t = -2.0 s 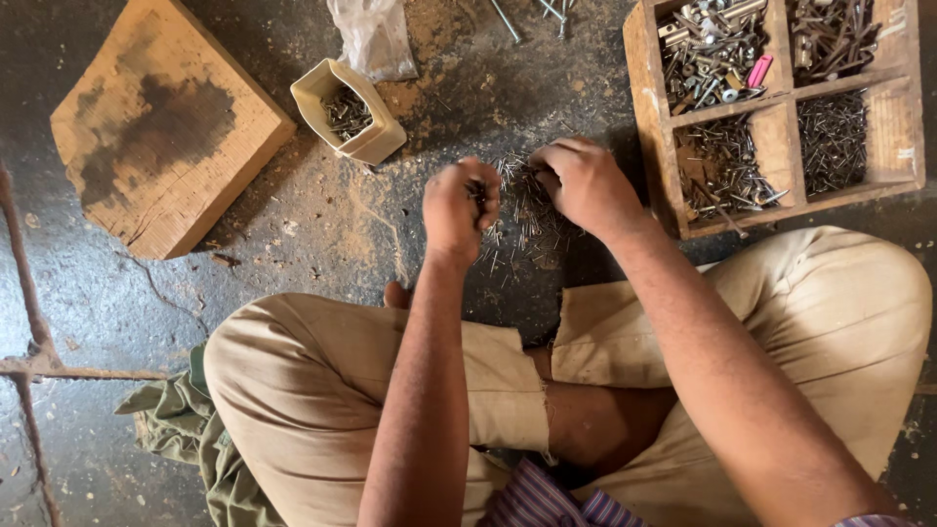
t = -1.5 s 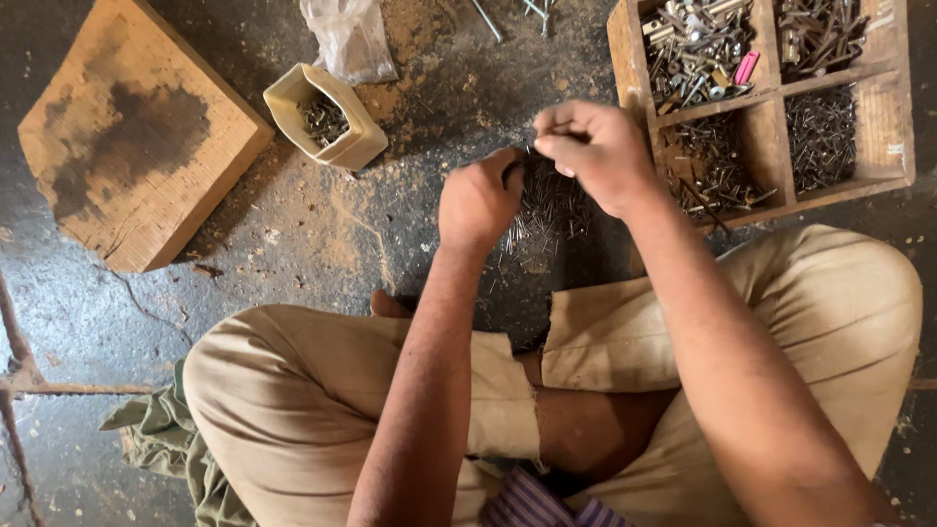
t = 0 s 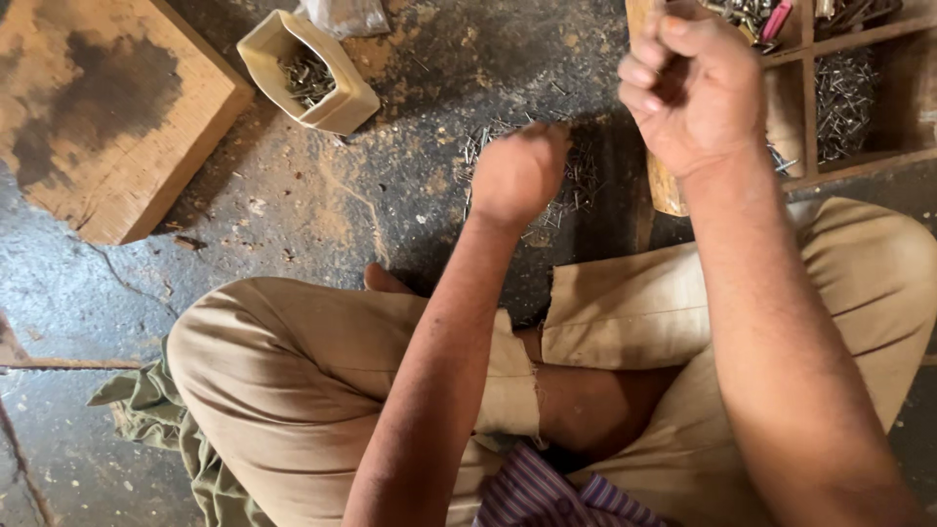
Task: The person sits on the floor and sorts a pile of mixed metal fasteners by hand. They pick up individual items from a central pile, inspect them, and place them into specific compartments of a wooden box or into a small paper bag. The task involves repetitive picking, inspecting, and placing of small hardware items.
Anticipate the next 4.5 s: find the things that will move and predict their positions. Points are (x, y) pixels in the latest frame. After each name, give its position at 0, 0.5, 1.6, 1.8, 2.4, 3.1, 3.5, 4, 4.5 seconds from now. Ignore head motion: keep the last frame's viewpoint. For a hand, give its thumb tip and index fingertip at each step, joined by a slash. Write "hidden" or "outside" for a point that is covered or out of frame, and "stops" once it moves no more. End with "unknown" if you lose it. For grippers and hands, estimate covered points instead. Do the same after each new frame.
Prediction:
handful of dark nails: (470, 168) (453, 191) (494, 173) (484, 176) (452, 186) hidden hidden hidden hidden
small bunch of screws and nails: (672, 81) (594, 133) (582, 143) (580, 145) (588, 148) (597, 151) (616, 155) (640, 161) hidden
left hand: (565, 141)/(559, 134) (442, 144)/(483, 178) (505, 170)/(500, 157) (505, 165)/(499, 161) (454, 152)/(456, 164) (484, 162)/(488, 170) (492, 166)/(496, 156) (513, 183)/(513, 180) (512, 186)/(506, 190)
right hand: (677, 24)/(656, 33) (563, 148)/(564, 126) (532, 156)/(529, 139) (575, 131)/(562, 119) (540, 181)/(547, 160) (587, 146)/(577, 137) (547, 142)/(541, 140) (621, 119)/(615, 107) (555, 151)/(565, 130)

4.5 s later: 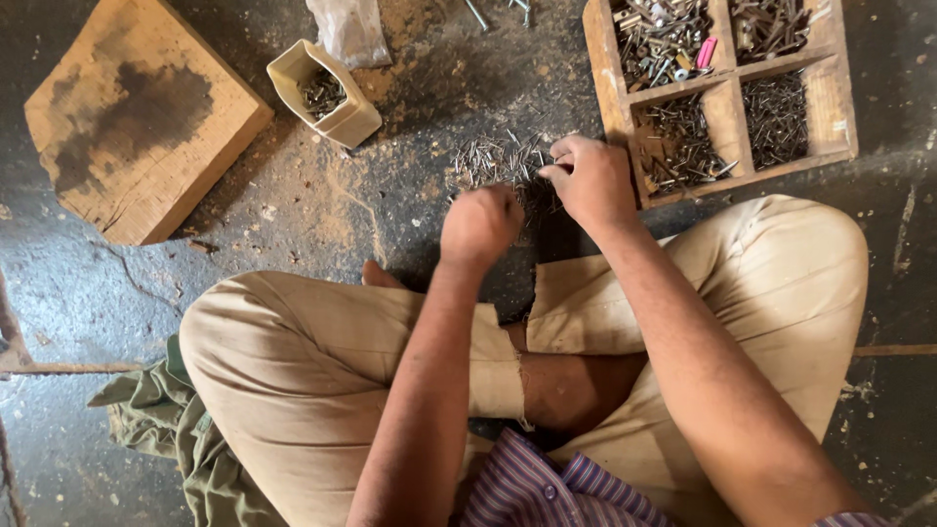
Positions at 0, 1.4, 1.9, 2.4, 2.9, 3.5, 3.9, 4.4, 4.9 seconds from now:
small bunch of screws and nails: hidden (591, 165) (598, 159) (596, 181) (658, 227) (628, 233) (622, 224) (620, 214) hidden
left hand: (511, 200)/(506, 205) (497, 177)/(495, 169) (499, 143)/(496, 144) (497, 196)/(497, 207) (498, 212)/(491, 217) (489, 224)/(489, 222) (501, 240)/(501, 244) (520, 227)/(508, 237) (514, 238)/(506, 242)
right hand: (547, 169)/(554, 153) (589, 148)/(578, 142) (605, 143)/(586, 134) (581, 158)/(574, 156) (641, 203)/(633, 203) (608, 208)/(598, 210) (604, 199)/(595, 200) (599, 193)/(591, 196) (601, 183)/(598, 183)

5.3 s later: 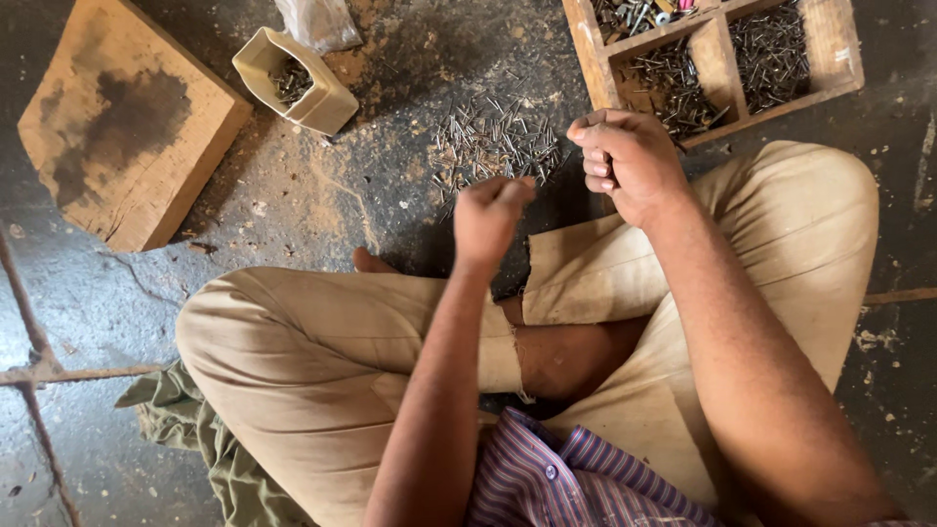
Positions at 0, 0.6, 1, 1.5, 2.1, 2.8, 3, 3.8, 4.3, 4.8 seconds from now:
handful of dark nails: hidden hidden hidden hidden hidden (526, 173) (515, 176) (461, 190) (414, 203) (318, 250)
left hand: (521, 185)/(521, 195) (549, 178)/(543, 178) (511, 178)/(515, 177) (535, 180)/(530, 178) (530, 170)/(522, 167) (539, 163)/(533, 164) (544, 166)/(534, 173) (558, 175)/(550, 170) (392, 178)/(409, 189) (294, 230)/(309, 238)
right hand: (580, 136)/(578, 137) (587, 130)/(585, 134) (593, 126)/(591, 131) (590, 129)/(587, 132) (589, 131)/(584, 136) (600, 127)/(593, 130) (602, 124)/(594, 127) (598, 122)/(590, 123) (580, 124)/(570, 109) (567, 134)/(565, 126)

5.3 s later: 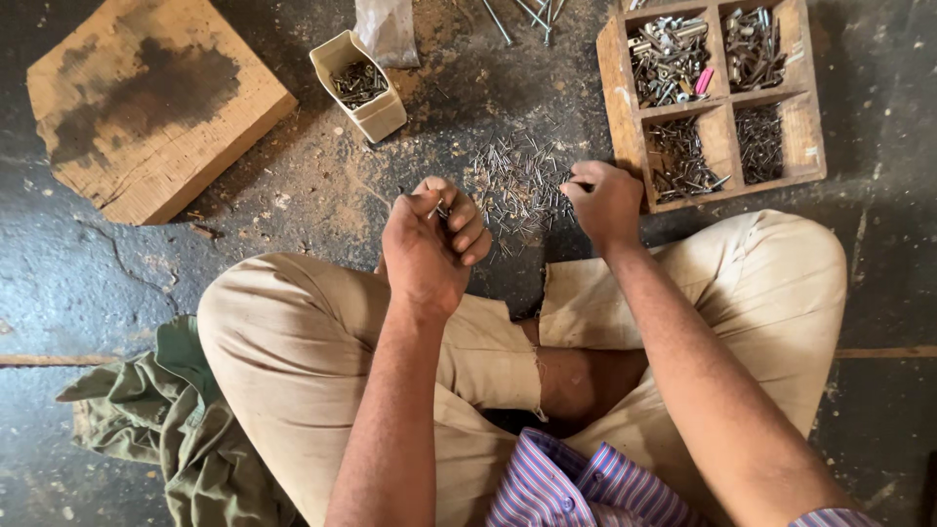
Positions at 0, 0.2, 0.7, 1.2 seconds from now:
handful of dark nails: (442, 222) (449, 220) (486, 233) hidden
left hand: (429, 196)/(438, 205) (440, 197)/(449, 204) (485, 206)/(488, 209) (533, 201)/(540, 212)

